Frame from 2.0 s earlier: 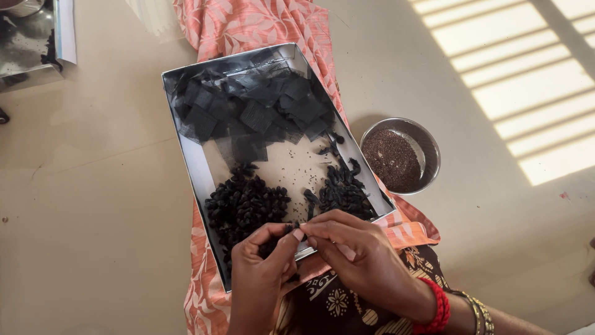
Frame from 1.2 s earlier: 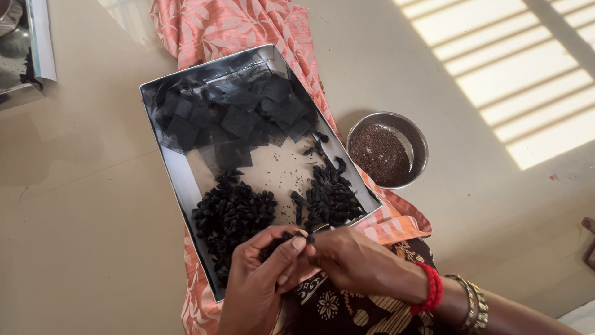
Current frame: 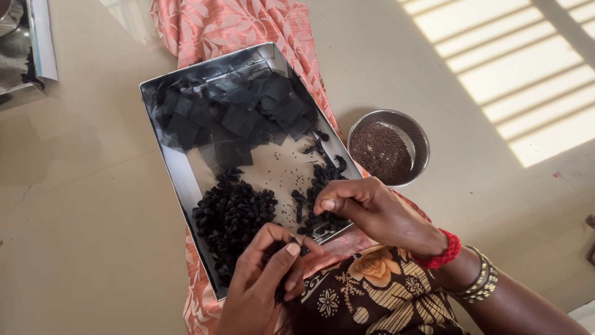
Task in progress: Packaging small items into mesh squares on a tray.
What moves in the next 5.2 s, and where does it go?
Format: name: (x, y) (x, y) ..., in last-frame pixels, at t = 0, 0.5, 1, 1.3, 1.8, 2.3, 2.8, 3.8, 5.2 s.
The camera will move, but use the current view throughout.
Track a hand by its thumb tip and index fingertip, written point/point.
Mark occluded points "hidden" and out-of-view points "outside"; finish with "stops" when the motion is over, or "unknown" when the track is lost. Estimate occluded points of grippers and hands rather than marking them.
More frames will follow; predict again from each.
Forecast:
black mesh bud garland: (278, 253) (273, 247) (264, 251) (261, 262) (268, 261) (266, 258) (261, 260) (296, 263) hidden
left hand: (294, 245)/(301, 247) (292, 238)/(295, 231) (276, 242)/(283, 237) (273, 254)/(283, 254) (294, 251)/(300, 249) (287, 248)/(291, 246) (274, 249)/(282, 245) (309, 262)/(313, 254) (333, 259)/(340, 258)
right hand: (330, 208)/(319, 215) (297, 245)/(277, 203) (347, 226)/(324, 227) (416, 210)/(407, 216) (317, 283)/(286, 244) (301, 258)/(266, 225) (372, 224)/(338, 224) (369, 210)/(362, 198) (252, 168)/(245, 165)

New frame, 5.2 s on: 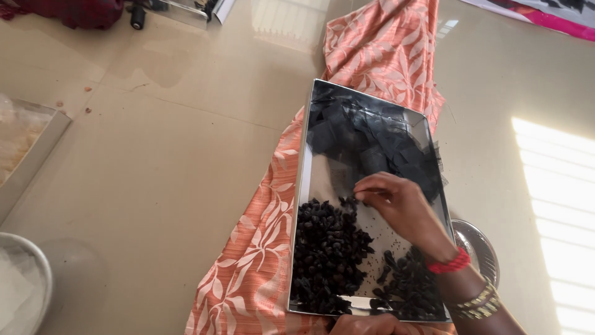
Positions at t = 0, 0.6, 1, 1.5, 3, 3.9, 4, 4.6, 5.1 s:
black mesh bud garland: hidden (344, 290) (357, 299) (379, 314) (378, 316) (374, 298) (372, 297) (364, 291) (364, 290)
small cluster of black mesh buds: (351, 201) (394, 269) (413, 297) (446, 314) (422, 315) (410, 311) (409, 311) (406, 300) (423, 290)
left hand: (394, 327)/(395, 329) (367, 293)/(372, 294) (375, 293)/(384, 296) (383, 288)/(408, 300) (386, 286)/(404, 308) (398, 298)/(399, 300) (395, 300)/(397, 299) (386, 291)/(385, 296) (384, 288)/(386, 296)
right hand: (361, 198)/(355, 191) (413, 270)/(397, 258) (430, 301)/(411, 283) (458, 318)/(435, 310) (427, 321)/(415, 320) (426, 314)/(407, 310) (429, 312)/(405, 306) (431, 316)/(409, 297) (442, 301)/(423, 287)

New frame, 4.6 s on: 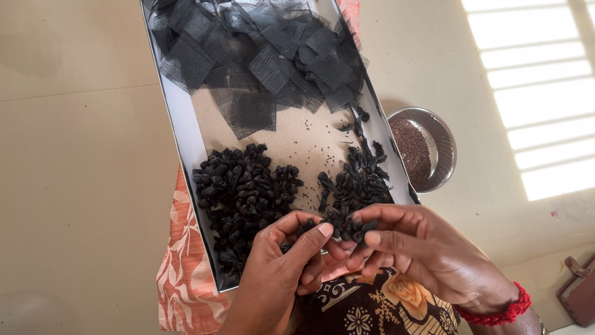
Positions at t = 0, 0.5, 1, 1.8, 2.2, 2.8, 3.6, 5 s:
black mesh bud garland: (300, 234) (298, 235) (287, 241) (309, 259) (314, 260) (297, 230) (308, 239) (311, 235)
small cluster of black mesh buds: (350, 226) (366, 210) (297, 120) stops
twisted black mesh bud: (325, 181) (325, 181) (325, 181) (325, 181) (333, 192) (347, 212) (348, 220) (346, 222)
left hand: (323, 227)/(326, 231) (319, 225)/(325, 231) (304, 209)/(318, 216) (346, 262)/(345, 261) (346, 257)/(344, 258) (323, 217)/(328, 214) (341, 228)/(342, 229) (344, 229)/(343, 226)
right hand: (377, 235)/(353, 222) (385, 215)/(365, 206) (331, 170)/(308, 154) (439, 222)/(421, 213) (381, 194)/(324, 181) (357, 220)/(347, 209) (362, 227)/(357, 219) (363, 239)/(355, 225)

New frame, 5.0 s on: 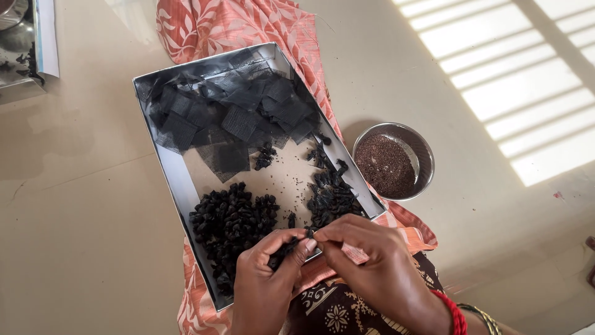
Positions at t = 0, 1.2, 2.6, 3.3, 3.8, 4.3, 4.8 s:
black mesh bud garland: (284, 251) (268, 247) (299, 258) (290, 245) (291, 257) (283, 250) (285, 256)
twisted black mesh bud: (310, 235) (295, 246) hidden hidden hidden hidden hidden
left hand: (311, 242)/(312, 240) (288, 245)/(285, 241) (313, 253)/(321, 248) (304, 242)/(314, 229) (308, 252)/(310, 247) (294, 243)/(303, 239) (300, 248)/(311, 248)
right hand: (324, 247)/(315, 237) (314, 257)/(305, 258) (337, 272)/(311, 269) (335, 284)/(325, 293) (329, 240)/(306, 200) (347, 265)/(314, 251) (406, 212)/(382, 216)

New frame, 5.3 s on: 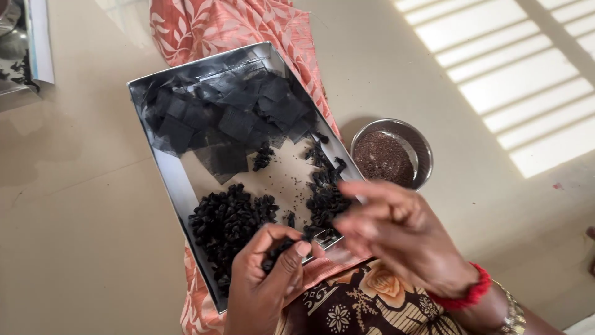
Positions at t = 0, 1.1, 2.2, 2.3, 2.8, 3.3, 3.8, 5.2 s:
black mesh bud garland: (277, 251) (268, 252) (279, 248) (274, 252) (262, 264) (291, 275) (262, 244) (260, 242)
twisted black mesh bud: (291, 220) (291, 220) (291, 220) (291, 220) (291, 220) (291, 220) (299, 222) (282, 229)
left hand: (302, 241)/(303, 245) (284, 242)/(296, 240) (291, 243)/(302, 235) (291, 246)/(300, 242) (290, 257)/(290, 251) (316, 273)/(312, 272) (282, 229)/(289, 230) (284, 240)/(279, 238)
right hand: (363, 227)/(347, 190) (416, 216)/(387, 213) (320, 269)/(289, 250) (326, 273)/(303, 256) (438, 235)/(429, 242) (326, 219)/(294, 217) (310, 226)/(299, 218) (349, 218)/(341, 238)

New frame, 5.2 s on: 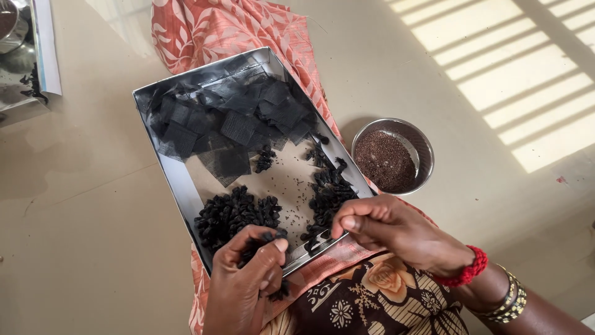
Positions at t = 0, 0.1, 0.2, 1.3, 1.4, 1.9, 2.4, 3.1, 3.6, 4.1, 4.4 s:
black mesh bud garland: (260, 248) (260, 249) (261, 249) (272, 245) (271, 246) (275, 251) (260, 253) (262, 255) (266, 255) (279, 254) (282, 256)
left hand: (283, 245)/(278, 244) (281, 244)/(279, 242) (283, 244)/(281, 240) (293, 237)/(296, 237) (286, 236)/(291, 239) (293, 249)/(295, 243) (280, 247)/(284, 242) (283, 252)/(288, 246) (292, 248)/(294, 244) (292, 253)/(297, 250) (301, 248)/(300, 246)
right hand: (347, 221)/(340, 241) (350, 225)/(345, 243) (352, 229)/(352, 247) (380, 258)/(381, 272) (392, 247)/(384, 257) (302, 270)/(276, 226) (360, 209)/(348, 217) (319, 244)/(313, 254) (330, 267)/(326, 278) (348, 224)/(344, 234) (333, 228)/(322, 223)

